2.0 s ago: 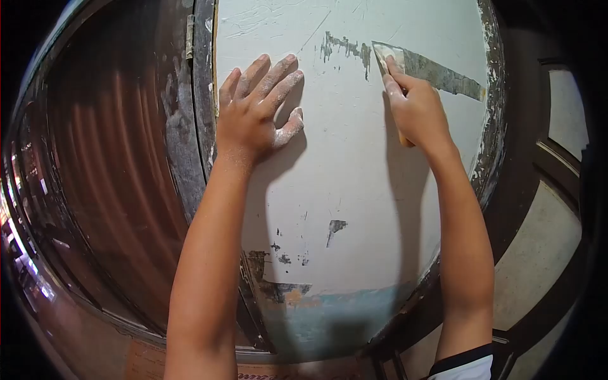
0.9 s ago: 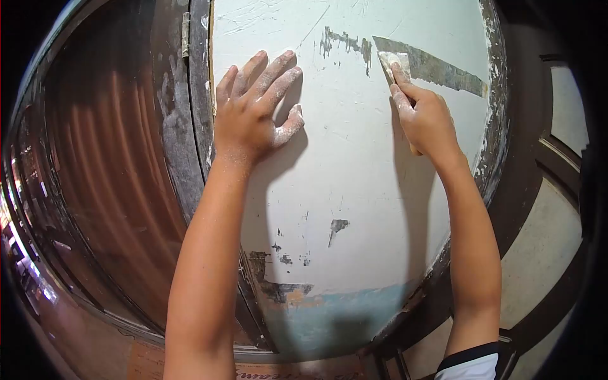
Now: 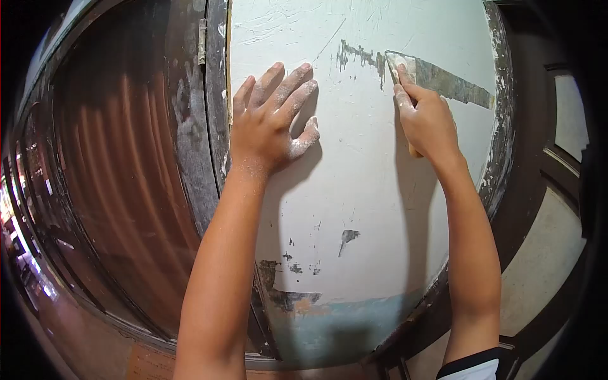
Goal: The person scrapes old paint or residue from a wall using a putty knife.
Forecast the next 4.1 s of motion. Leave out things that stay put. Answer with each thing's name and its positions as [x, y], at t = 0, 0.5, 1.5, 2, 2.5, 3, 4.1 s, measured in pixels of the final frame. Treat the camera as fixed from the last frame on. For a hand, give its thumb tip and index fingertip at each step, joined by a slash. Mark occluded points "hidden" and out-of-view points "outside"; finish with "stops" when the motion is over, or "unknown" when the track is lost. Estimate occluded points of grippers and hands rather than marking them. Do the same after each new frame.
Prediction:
putty knife with yellow handle: [406, 86] [415, 106] [407, 90] [410, 99] [413, 104] [409, 95] [401, 87]
right hand: [401, 89]/[399, 74] [410, 113]/[407, 94] [404, 92]/[398, 80] [407, 106]/[404, 90] [410, 111]/[405, 94] [405, 100]/[401, 88] [395, 91]/[392, 81]

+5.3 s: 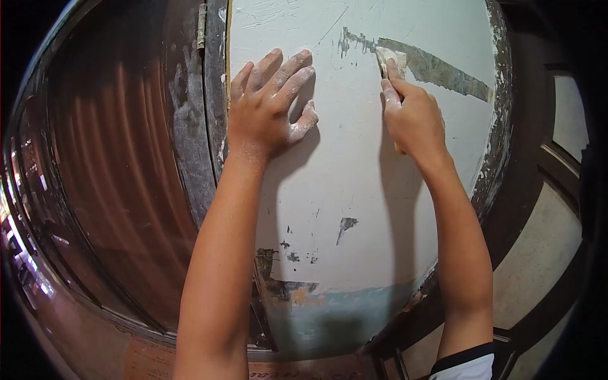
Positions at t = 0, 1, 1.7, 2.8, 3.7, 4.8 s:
putty knife with yellow handle: [393, 81] [389, 74] [386, 75] [378, 65] [369, 64] [366, 64]
left hand: [303, 107]/[308, 74] [300, 106]/[308, 73] [328, 125]/[310, 61] [322, 171]/[310, 61] [325, 170]/[311, 64] [323, 166]/[312, 65]
right hand: [387, 89]/[384, 81] [383, 76]/[381, 76] [379, 82]/[374, 67] [369, 71]/[366, 74] [359, 66]/[354, 77] [361, 67]/[358, 72]

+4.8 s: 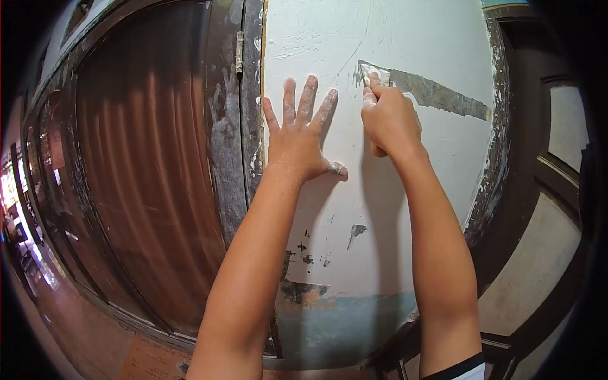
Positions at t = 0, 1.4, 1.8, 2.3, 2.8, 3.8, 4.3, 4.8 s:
putty knife with yellow handle: [376, 92] [398, 96] [401, 95] [403, 97] [418, 104] [447, 107] [459, 111] [459, 112]
right hand: [372, 95]/[369, 99] [394, 94]/[392, 81] [397, 92]/[396, 77] [398, 97]/[397, 90] [412, 101]/[411, 87] [442, 102]/[438, 89] [457, 105]/[450, 93] [457, 108]/[452, 97]

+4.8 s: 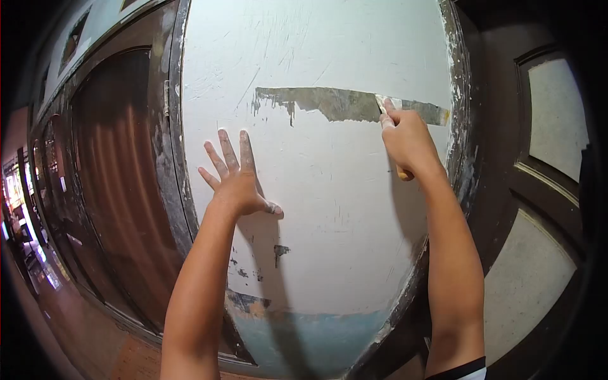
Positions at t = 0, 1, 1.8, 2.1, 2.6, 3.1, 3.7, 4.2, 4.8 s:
putty knife with yellow handle: [392, 120] [417, 124] [431, 128] [434, 130] [438, 131] [441, 130] [443, 128] [445, 129] [430, 129]
right hand: [386, 116]/[387, 103] [410, 120]/[410, 106] [425, 124]/[425, 113] [427, 124]/[426, 112] [431, 126]/[430, 115] [433, 127]/[434, 114] [436, 123]/[437, 112] [436, 126]/[437, 117] [421, 121]/[424, 107]

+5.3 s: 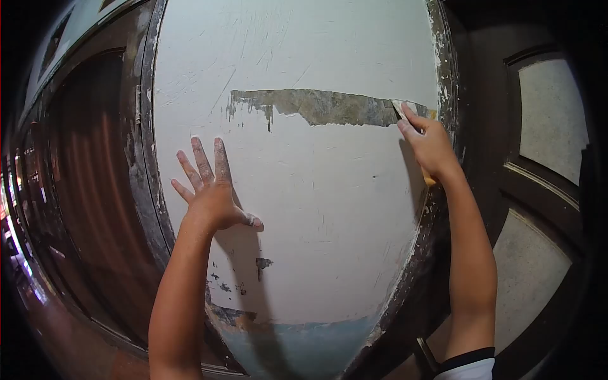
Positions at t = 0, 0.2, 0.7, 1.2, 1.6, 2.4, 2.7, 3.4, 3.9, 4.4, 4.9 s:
putty knife with yellow handle: [411, 125] [407, 125] [401, 123] [392, 122] [385, 121] [372, 120] [367, 119] [338, 117] [319, 115] [299, 115] [278, 118]
right hand: [399, 123]/[401, 106] [394, 122]/[397, 103] [388, 120]/[391, 105] [380, 119]/[384, 103] [373, 118]/[377, 103] [358, 118]/[365, 102] [353, 115]/[359, 97] [321, 115]/[331, 98] [304, 113]/[313, 94] [284, 112]/[296, 91] [260, 117]/[277, 99]

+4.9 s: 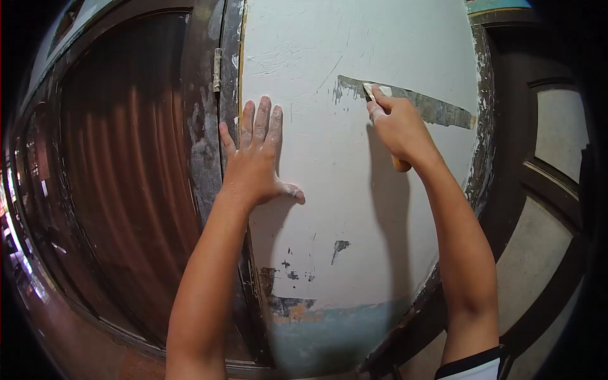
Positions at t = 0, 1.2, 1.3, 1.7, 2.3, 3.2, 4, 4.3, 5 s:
putty knife with yellow handle: [383, 109] [356, 103] [354, 103] [352, 103] [348, 102] [342, 105] [340, 108] [326, 120] [300, 130]
right hand: [373, 106]/[376, 92] [344, 102]/[345, 96] [345, 102]/[346, 91] [340, 99]/[343, 93] [336, 100]/[338, 94] [328, 108]/[333, 100] [331, 108]/[334, 90] [316, 125]/[324, 88] [382, 137]/[378, 136]

